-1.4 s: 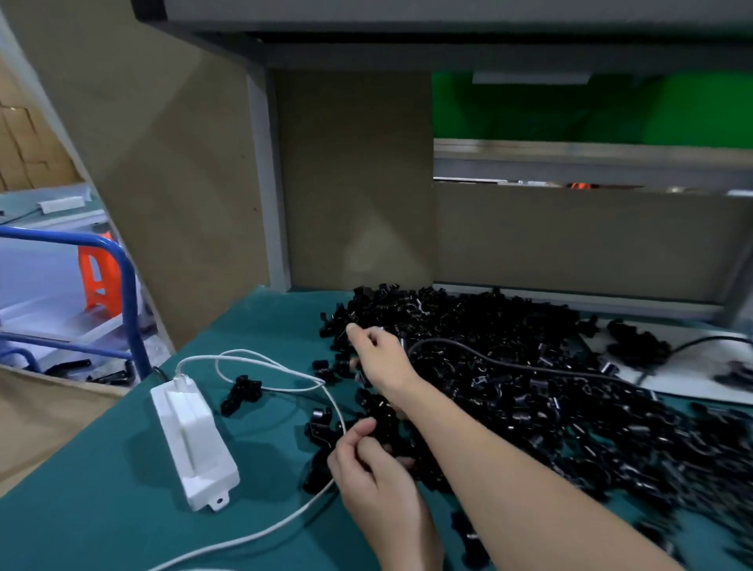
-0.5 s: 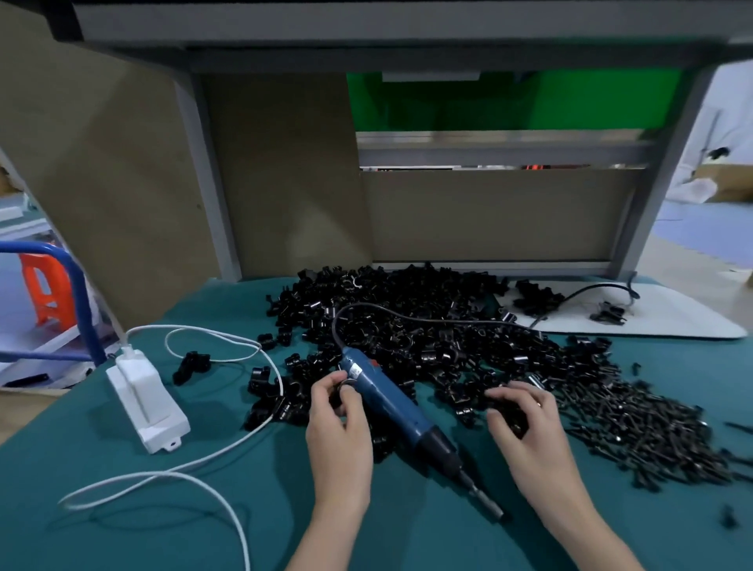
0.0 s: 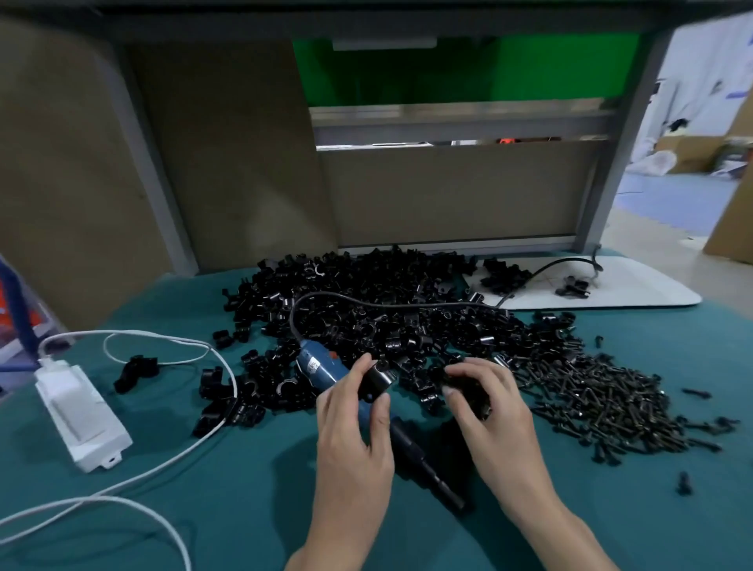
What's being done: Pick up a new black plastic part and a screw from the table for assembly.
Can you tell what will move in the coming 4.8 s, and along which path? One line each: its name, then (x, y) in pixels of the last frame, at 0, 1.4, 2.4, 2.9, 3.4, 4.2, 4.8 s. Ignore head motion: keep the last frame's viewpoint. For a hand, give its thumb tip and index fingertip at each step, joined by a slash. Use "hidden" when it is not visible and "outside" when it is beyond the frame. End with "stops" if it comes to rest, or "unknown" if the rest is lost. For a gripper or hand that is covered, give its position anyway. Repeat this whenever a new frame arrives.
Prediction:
black plastic clamp body: (468, 394) (438, 393) (441, 396) (436, 391) (446, 404) (585, 394) (574, 390)
black plastic clamp half: (375, 381) (401, 382) (413, 385) (419, 392) (432, 403) hidden hidden
left hand: (386, 395)/(375, 355) (413, 395)/(400, 369) (420, 402)/(410, 368) (432, 412)/(423, 373) (448, 417)/(436, 382) (509, 370)/(506, 362) (513, 384)/(520, 371)
right hand: (445, 388)/(443, 372) (423, 420)/(422, 369) (429, 409)/(426, 361) (436, 390)/(428, 360) (440, 386)/(429, 359) (597, 371)/(577, 369) (587, 371)/(566, 364)

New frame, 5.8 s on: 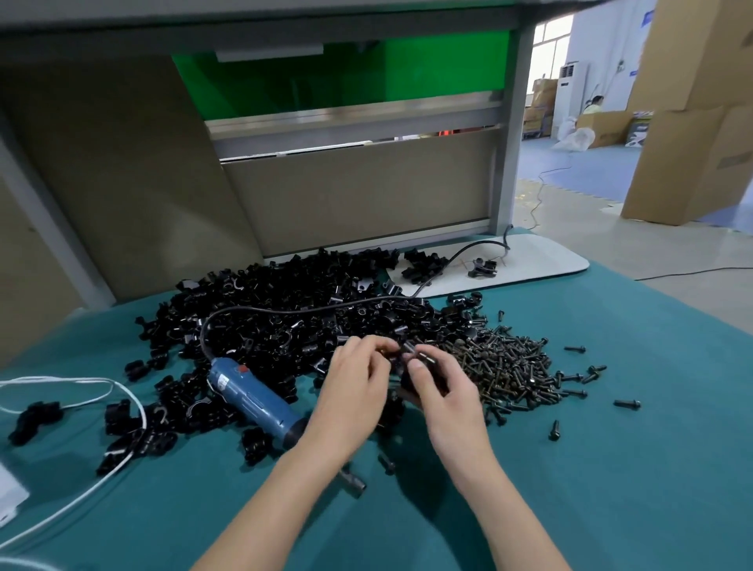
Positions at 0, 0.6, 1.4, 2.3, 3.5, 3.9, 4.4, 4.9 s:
black plastic clamp body: (424, 377) (350, 418) (339, 427) (341, 427) (346, 427) (344, 429) (340, 435) (349, 425)
dark metal screw: (394, 356) (332, 402) (317, 417) (321, 415) (322, 414) (323, 412) (321, 414) (328, 412)
left hand: (377, 350)/(398, 342) (312, 409)/(321, 396) (312, 403)/(324, 418) (312, 400)/(325, 421) (317, 405)/(326, 420) (320, 417)/(328, 422) (317, 412)/(325, 430) (321, 419)/(322, 415)
right hand: (414, 363)/(412, 349) (328, 414)/(323, 397) (321, 429)/(315, 402) (316, 428)/(314, 403) (317, 435)/(315, 404) (314, 440)/(316, 405) (309, 448)/(307, 414) (313, 439)/(318, 403)

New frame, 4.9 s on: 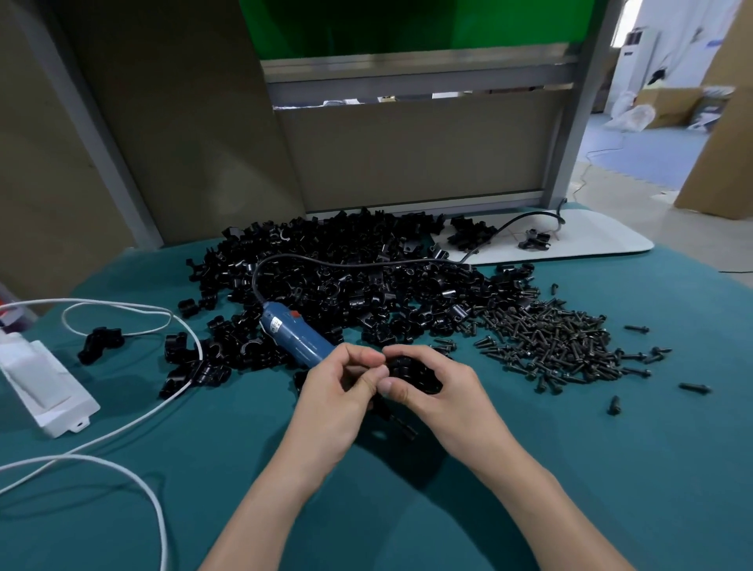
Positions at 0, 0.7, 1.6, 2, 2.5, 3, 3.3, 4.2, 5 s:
black plastic clamp body: (412, 373) (565, 334) (431, 358) (416, 368) (416, 373) (416, 376) (418, 370) (422, 378) (425, 376)
dark metal screw: hidden hidden (400, 354) (395, 360) (393, 376) (394, 377) (397, 370) (405, 380) (405, 377)
left hand: (379, 366)/(382, 362) (488, 345)/(499, 331) (392, 354)/(396, 346) (397, 366)/(402, 358) (410, 372)/(396, 389) (413, 375)/(401, 390) (408, 369)/(402, 374) (397, 396)/(413, 409) (415, 381)/(410, 380)
right hand: (378, 382)/(380, 350) (588, 311)/(560, 303) (438, 334)/(416, 331) (418, 343)/(399, 338) (414, 347)/(399, 340) (412, 349)/(396, 341) (417, 347)/(402, 336) stops

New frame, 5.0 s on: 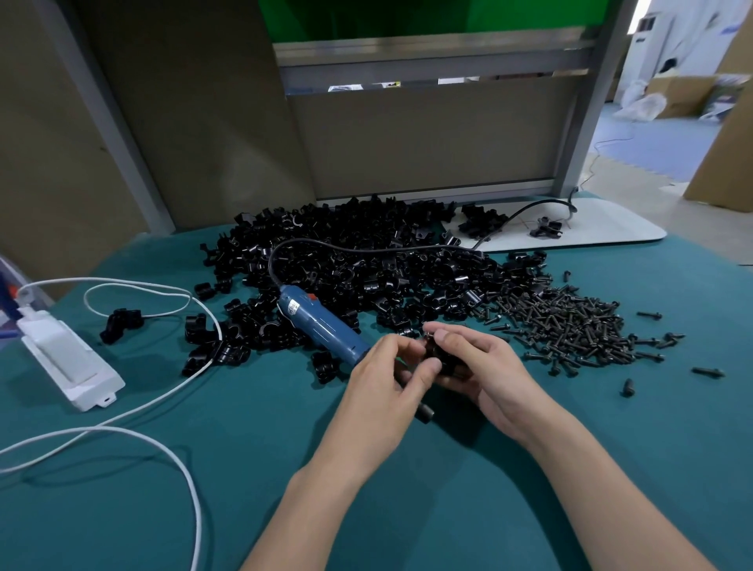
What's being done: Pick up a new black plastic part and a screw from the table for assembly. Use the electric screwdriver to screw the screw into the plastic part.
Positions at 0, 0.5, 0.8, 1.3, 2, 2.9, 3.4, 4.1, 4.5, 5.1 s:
blue electric screwdriver: (338, 337) (338, 337) (338, 337) (338, 337) (352, 341) (340, 264) (340, 263) (349, 263) stops
black plastic clamp body: (444, 356) (441, 358) (440, 361) (440, 359) (462, 341) (460, 331) (467, 321) (477, 319) (474, 322) (470, 323)
left hand: (433, 360)/(429, 359) (432, 357)/(424, 363) (426, 360)/(429, 366) (427, 357)/(423, 373) (355, 319)/(326, 335) (349, 236)/(346, 248) (351, 239)/(347, 252) (368, 243)/(363, 249) stops
right hand: (438, 331)/(421, 322) (433, 338)/(419, 325) (431, 341)/(417, 329) (434, 337)/(421, 324) (462, 319)/(450, 309) (458, 310)/(451, 303) (454, 305)/(455, 291) (462, 304)/(464, 291) stops

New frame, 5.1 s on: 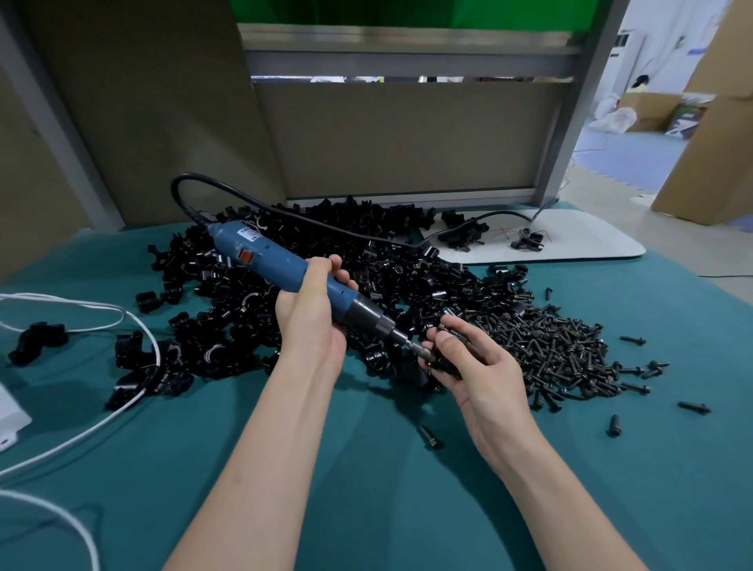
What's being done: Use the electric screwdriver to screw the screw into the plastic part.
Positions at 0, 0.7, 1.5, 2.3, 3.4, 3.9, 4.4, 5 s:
blue electric screwdriver: (308, 280) (304, 300) (296, 305) (286, 309) (288, 310) (295, 317) (272, 310) (277, 342)
black plastic clamp body: (447, 353) (457, 344) (451, 346) (437, 356) (435, 356) (437, 356) (430, 362) (464, 380)
left hand: (337, 263)/(329, 264) (329, 286)/(327, 290) (312, 283)/(310, 289) (301, 281)/(293, 288) (307, 285)/(302, 291) (315, 295)/(307, 297) (283, 280)/(276, 289) (353, 322)/(329, 291)
right hand: (440, 338)/(438, 321) (426, 335)/(438, 313) (419, 332)/(433, 316) (400, 351)/(409, 329) (401, 351)/(409, 328) (400, 356)/(411, 327) (390, 365)/(403, 328) (500, 326)/(460, 332)

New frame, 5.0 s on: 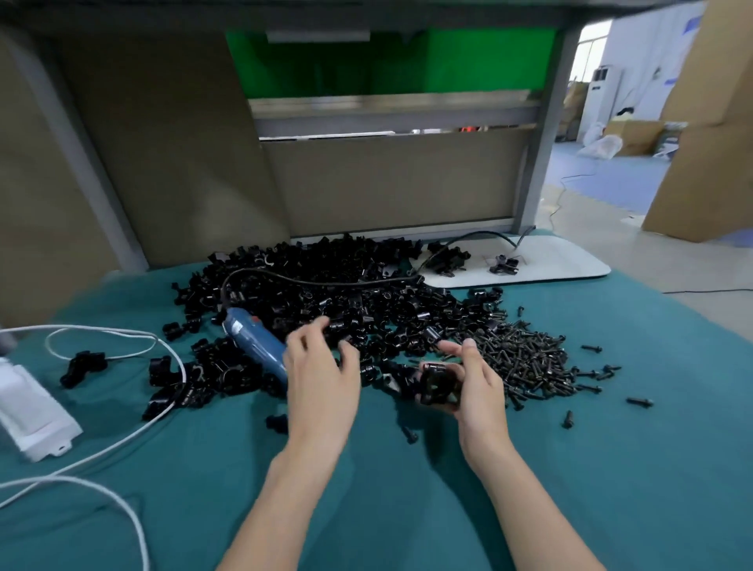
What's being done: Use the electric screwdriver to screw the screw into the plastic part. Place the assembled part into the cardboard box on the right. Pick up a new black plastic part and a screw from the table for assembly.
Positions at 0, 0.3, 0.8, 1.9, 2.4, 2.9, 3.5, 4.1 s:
black plastic clamp body: (439, 384) (491, 411) outside hidden hidden hidden hidden hidden
second black plastic clamp body: hidden hidden hidden (487, 294) (487, 294) (487, 298) (420, 340) (388, 364)
second black plastic clamp half: hidden hidden hidden hidden (271, 380) (259, 374) (248, 355) (338, 384)
left hand: (344, 337)/(325, 314) (497, 409)/(485, 388) outside (295, 384)/(256, 349) (281, 384)/(265, 367) (254, 379)/(258, 366) (258, 354)/(244, 329) (329, 378)/(350, 360)
right hand: (465, 337)/(434, 343) (508, 372)/(484, 366) outside (373, 372)/(391, 336) (403, 355)/(399, 343) (483, 293)/(484, 289) (416, 350)/(414, 313) (372, 360)/(379, 337)

